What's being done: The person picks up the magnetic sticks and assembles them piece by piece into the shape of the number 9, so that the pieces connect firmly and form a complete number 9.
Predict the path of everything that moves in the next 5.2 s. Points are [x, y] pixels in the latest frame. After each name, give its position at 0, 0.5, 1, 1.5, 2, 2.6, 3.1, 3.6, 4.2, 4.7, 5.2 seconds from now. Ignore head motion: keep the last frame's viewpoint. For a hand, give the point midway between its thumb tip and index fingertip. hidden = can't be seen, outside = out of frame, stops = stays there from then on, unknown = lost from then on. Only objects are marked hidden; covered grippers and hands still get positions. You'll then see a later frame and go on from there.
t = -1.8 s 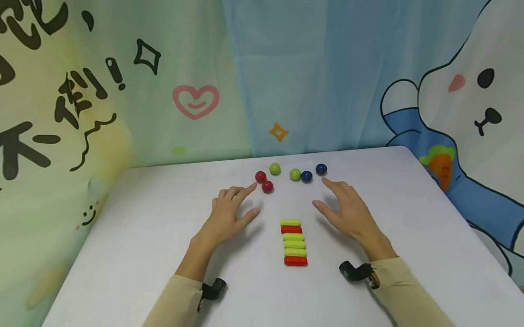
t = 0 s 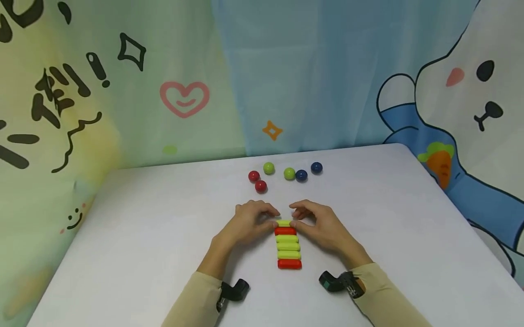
yellow-green magnetic stick: [284, 223] [283, 222] [280, 214] [277, 207] [277, 203] stops
dark blue magnetic ball: [301, 175] [301, 175] [301, 175] [301, 175] [301, 175] [301, 175] [301, 175] [301, 175] [301, 176] [302, 179] [300, 186]
left hand: [283, 218] [282, 218] [282, 211] [279, 206] [278, 203] stops
right hand: [296, 214] [294, 220] [291, 212] [290, 204] [289, 203] [290, 200] [297, 186] [299, 175] [301, 175] [304, 179] [302, 185]

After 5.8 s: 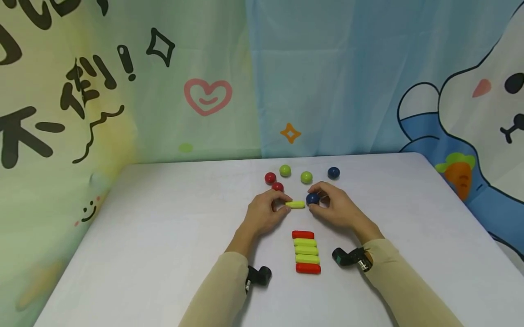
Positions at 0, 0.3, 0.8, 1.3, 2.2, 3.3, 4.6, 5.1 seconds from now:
left hand: [295, 203] [295, 203] [295, 202] [294, 200] [288, 191] [290, 190] [286, 194] [286, 196]

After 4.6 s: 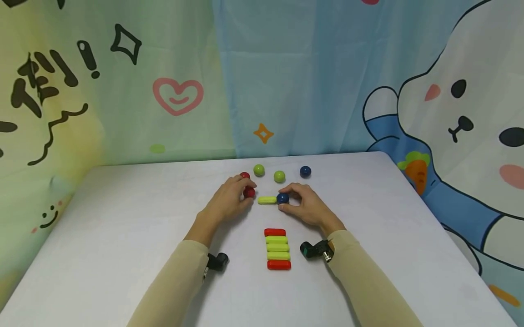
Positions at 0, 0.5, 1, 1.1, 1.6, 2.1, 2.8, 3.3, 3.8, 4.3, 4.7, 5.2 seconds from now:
left hand: [260, 193] [260, 195] [262, 197] [262, 197] [263, 197] [263, 197] [262, 196] [264, 199] [264, 200] [262, 202] [267, 205] [275, 222]

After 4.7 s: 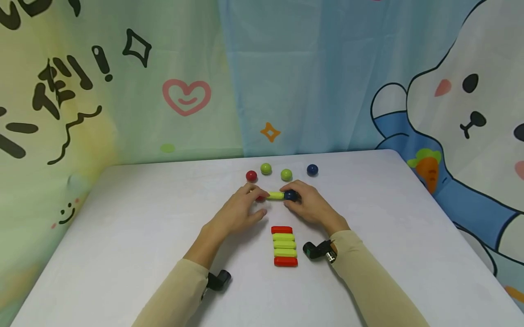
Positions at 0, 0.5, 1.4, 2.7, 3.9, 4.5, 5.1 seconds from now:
red magnetic stick: [282, 230] [282, 230] [285, 229] [280, 226] [265, 210] [259, 209] [258, 206]
left hand: [273, 204] [282, 221] [291, 226] [288, 225] [275, 208] [269, 206] [263, 205]

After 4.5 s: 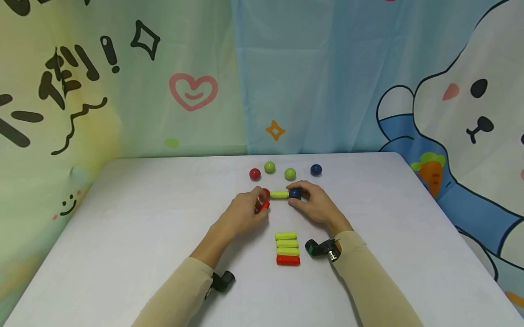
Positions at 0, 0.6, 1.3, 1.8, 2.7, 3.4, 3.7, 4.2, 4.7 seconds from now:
left hand: [273, 204] [267, 204] [273, 211] [273, 212] [274, 211] [272, 207] [268, 199] [264, 192] [260, 181]

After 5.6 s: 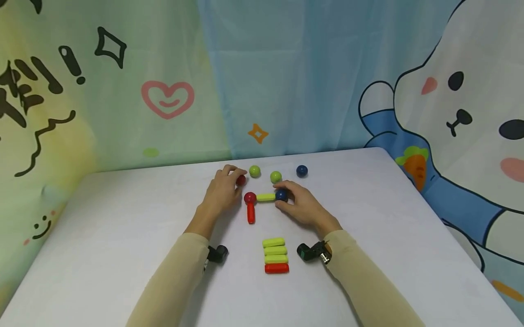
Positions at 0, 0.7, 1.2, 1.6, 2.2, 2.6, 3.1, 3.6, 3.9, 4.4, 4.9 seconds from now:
red magnetic ball: [240, 180] [236, 181] [232, 186] [225, 190] [230, 210] [236, 220] [244, 225] [248, 225] stops
left hand: [249, 179] [247, 181] [241, 184] [236, 190] [241, 209] [245, 220] [253, 222] [256, 224] stops
right hand: [281, 194] [274, 195] [260, 200] [258, 205] [257, 206] [256, 207] [256, 205] [255, 205] [256, 205] [266, 208] [271, 225]

